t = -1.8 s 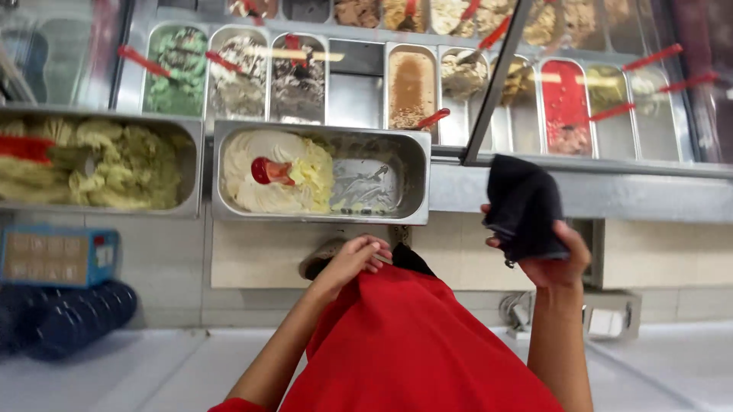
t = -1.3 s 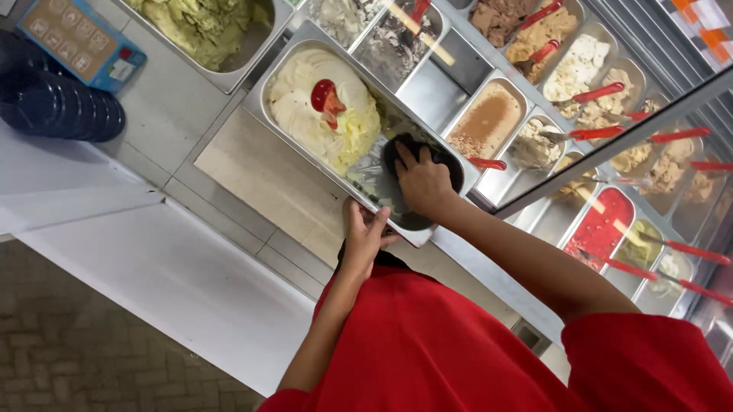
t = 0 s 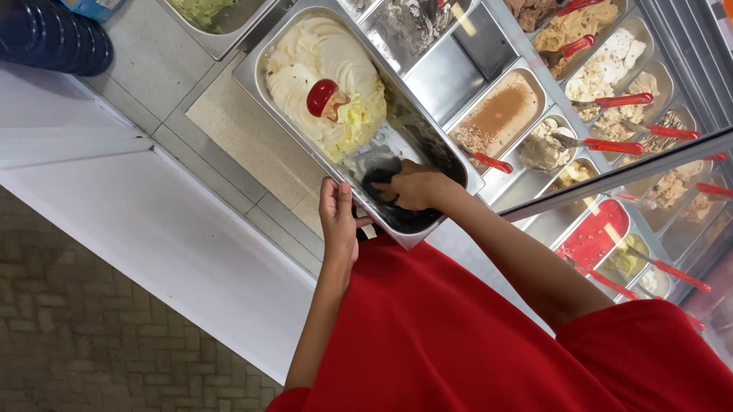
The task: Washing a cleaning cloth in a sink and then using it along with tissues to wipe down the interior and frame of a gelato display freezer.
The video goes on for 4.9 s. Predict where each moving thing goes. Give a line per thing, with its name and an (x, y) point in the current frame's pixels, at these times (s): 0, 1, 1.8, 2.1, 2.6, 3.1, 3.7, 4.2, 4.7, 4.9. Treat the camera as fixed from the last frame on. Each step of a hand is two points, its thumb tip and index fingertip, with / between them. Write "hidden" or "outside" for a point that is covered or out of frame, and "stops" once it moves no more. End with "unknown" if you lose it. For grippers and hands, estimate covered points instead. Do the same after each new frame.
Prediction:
dark grey cleaning cloth: (395, 195) (368, 196) (366, 188) (365, 195) (365, 179) (372, 168) (447, 167) (405, 189) (428, 186) (410, 167)
left hand: (344, 182)/(350, 191) (328, 170)/(334, 158) (329, 159)/(327, 149) (331, 163)/(329, 152) (334, 163)/(337, 154) (328, 168)/(325, 156) (330, 169)/(334, 164) (347, 163)/(344, 185) stops
right hand: (405, 196)/(382, 196) (371, 180)/(362, 184) (361, 172)/(372, 194) (360, 177)/(374, 196) (361, 167)/(370, 186) (365, 167)/(370, 176) (416, 190)/(426, 188) (403, 190)/(420, 184) (422, 168)/(420, 183) (390, 180)/(395, 168)

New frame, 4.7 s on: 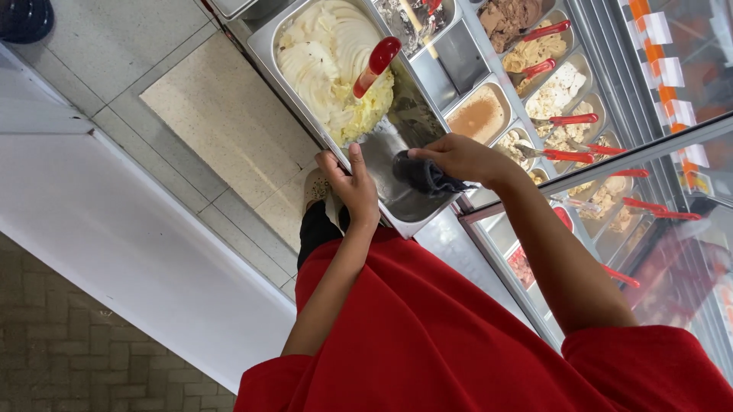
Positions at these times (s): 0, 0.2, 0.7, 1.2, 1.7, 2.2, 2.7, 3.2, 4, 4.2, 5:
dark grey cleaning cloth: (426, 174) (406, 157) (410, 203) (480, 193) (455, 207) (444, 194) (440, 145) (434, 164) (442, 167) (441, 158) (440, 168)
left hand: (357, 141)/(349, 164) (357, 141)/(350, 165) (354, 144)/(347, 163) (376, 197)/(373, 183) (416, 222)/(430, 185) (444, 205)/(419, 171) (438, 150)/(422, 118) (434, 154)/(421, 147) (439, 169)/(429, 150) (440, 147)/(420, 134) (433, 161)/(429, 145)
right hand: (422, 156)/(417, 172) (387, 169)/(390, 159) (398, 202)/(402, 192) (513, 160)/(488, 166) (498, 220)/(463, 196) (496, 192)/(490, 184) (460, 183)/(457, 149) (458, 182)/(458, 141) (458, 179)/(456, 146) stops

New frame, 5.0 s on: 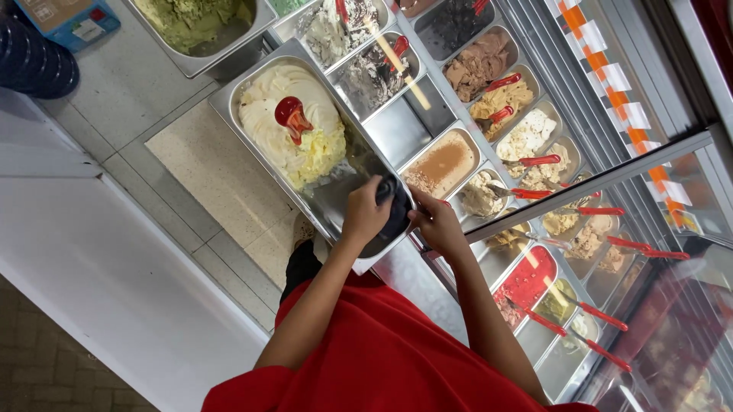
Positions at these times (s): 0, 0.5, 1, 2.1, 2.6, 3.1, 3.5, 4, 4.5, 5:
dark grey cleaning cloth: (393, 204) (385, 195) (393, 203) (390, 190) (377, 222) (364, 240) (397, 245) (321, 290) (146, 381) (189, 333)
left hand: (384, 197)/(383, 182) (381, 185)/(375, 173) (382, 203)/(380, 189) (388, 194)/(374, 170) (377, 213)/(373, 202) (363, 232)/(386, 238) (376, 274)/(384, 215) (285, 276)/(280, 264) (128, 362)/(125, 353) (149, 355)/(120, 352)
right hand: (406, 216)/(404, 186) (407, 216)/(406, 187) (406, 214)/(407, 185) (410, 210)/(408, 189) (413, 209)/(412, 190) (414, 210)/(414, 193) (442, 217)/(428, 197) (349, 326)/(340, 283) (217, 345)/(208, 335) (214, 326)/(223, 310)

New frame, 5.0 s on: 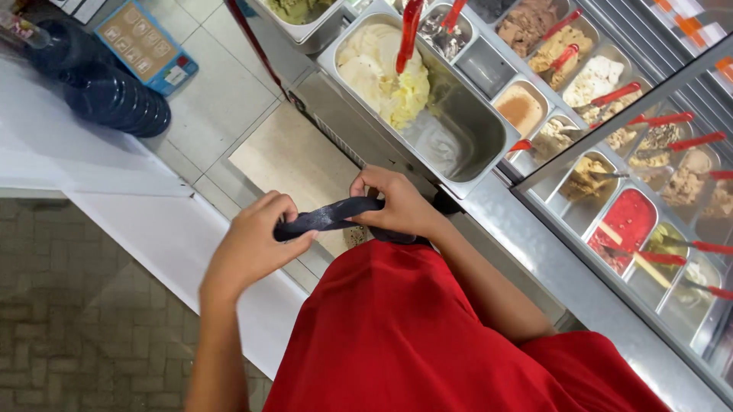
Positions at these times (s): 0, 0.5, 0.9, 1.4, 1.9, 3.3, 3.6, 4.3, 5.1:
dark grey cleaning cloth: (334, 216) (392, 199) (487, 165) (444, 120) (451, 151) (428, 143) (444, 133) (454, 175) (454, 181)
steel tub of cream and yellow gelato with red scoop: (417, 103) (417, 103) (417, 103) (408, 92) (402, 91) (405, 98) (407, 95) stops
left hand: (307, 233)/(287, 229) (357, 215)/(372, 207) (423, 162)/(430, 155) (417, 151)/(415, 158) (414, 153)/(413, 158) (412, 157)/(415, 164) (418, 158)/(420, 161) (424, 168)/(426, 172) (434, 173)/(430, 176)
right hand: (351, 214)/(357, 199) (422, 212)/(416, 162) (530, 158)/(503, 159) (444, 138)/(429, 120) (452, 152)/(442, 147) (434, 142)/(432, 146) (449, 144)/(445, 140) (439, 166)/(434, 172) (457, 173)/(439, 166)

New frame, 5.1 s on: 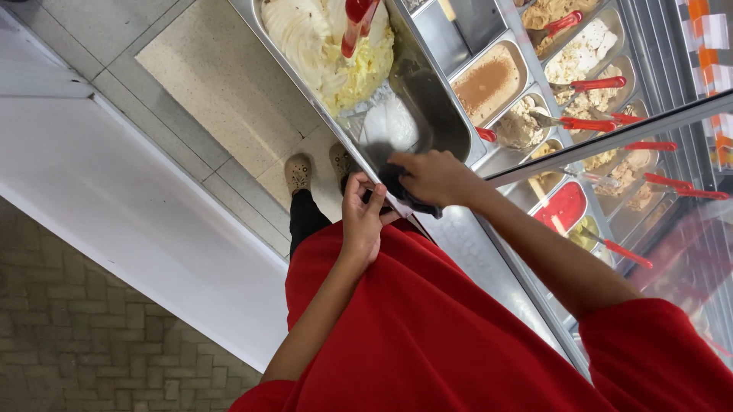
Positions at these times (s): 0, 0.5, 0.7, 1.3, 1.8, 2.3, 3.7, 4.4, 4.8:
dark grey cleaning cloth: (403, 189) (438, 145) (416, 157) (366, 154) (376, 147) (366, 139) (421, 223) (245, 251) (233, 308)
steel tub of cream and yellow gelato with red scoop: (366, 73) (365, 78) (364, 71) (380, 59) (384, 50) (368, 57) (367, 80) stops
left hand: (381, 182)/(376, 183) (315, 134)/(326, 133) (318, 128)/(318, 124) (335, 109)/(310, 89) (343, 89)/(314, 83) (315, 100)/(319, 90) (313, 179)/(339, 171) (196, 257)/(185, 232) (253, 303)/(262, 295)
right hand: (408, 182)/(390, 165) (411, 150)/(413, 140) (404, 169)/(402, 136) (373, 147)/(353, 125) (385, 150)/(357, 123) (395, 162)/(365, 138) (452, 222)/(451, 217) (327, 262)/(326, 220) (304, 296)/(295, 251)

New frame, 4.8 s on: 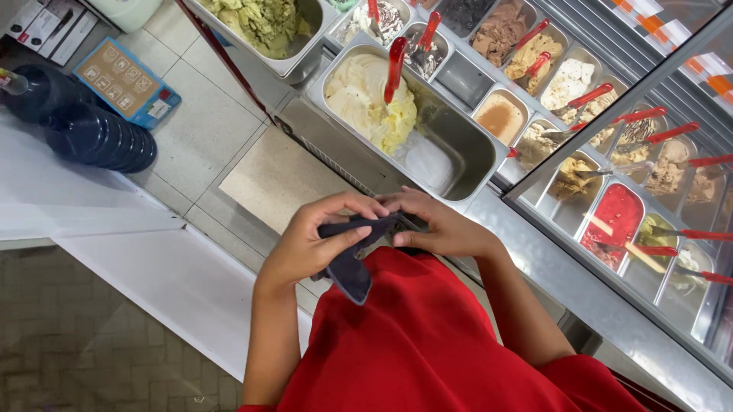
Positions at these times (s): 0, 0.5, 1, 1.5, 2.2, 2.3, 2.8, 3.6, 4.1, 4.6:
dark grey cleaning cloth: (353, 250) (503, 174) (470, 135) (435, 89) (434, 105) (457, 132) (448, 127) (470, 138) (473, 155) (437, 152)
steel tub of cream and yellow gelato with red scoop: (405, 121) (405, 121) (405, 121) (399, 120) (397, 121) (396, 121) (394, 121) (390, 120) (394, 116) (403, 109)
left hand: (369, 227)/(375, 218) (510, 199)/(497, 122) (495, 148)/(449, 118) (414, 159)/(388, 170) (409, 162)/(397, 168) (407, 161)/(396, 168) (406, 160)/(395, 167) (405, 157)/(396, 166) (407, 153)/(398, 165) (364, 151)/(374, 150)
right hand: (399, 241)/(385, 215) (523, 174)/(518, 165) (493, 120)/(482, 105) (446, 105)/(428, 87) (442, 119)/(432, 111) (452, 136)/(447, 127) (452, 130)/(448, 125) (453, 156)/(455, 153) (456, 169)/(460, 163) (443, 164)/(446, 162)

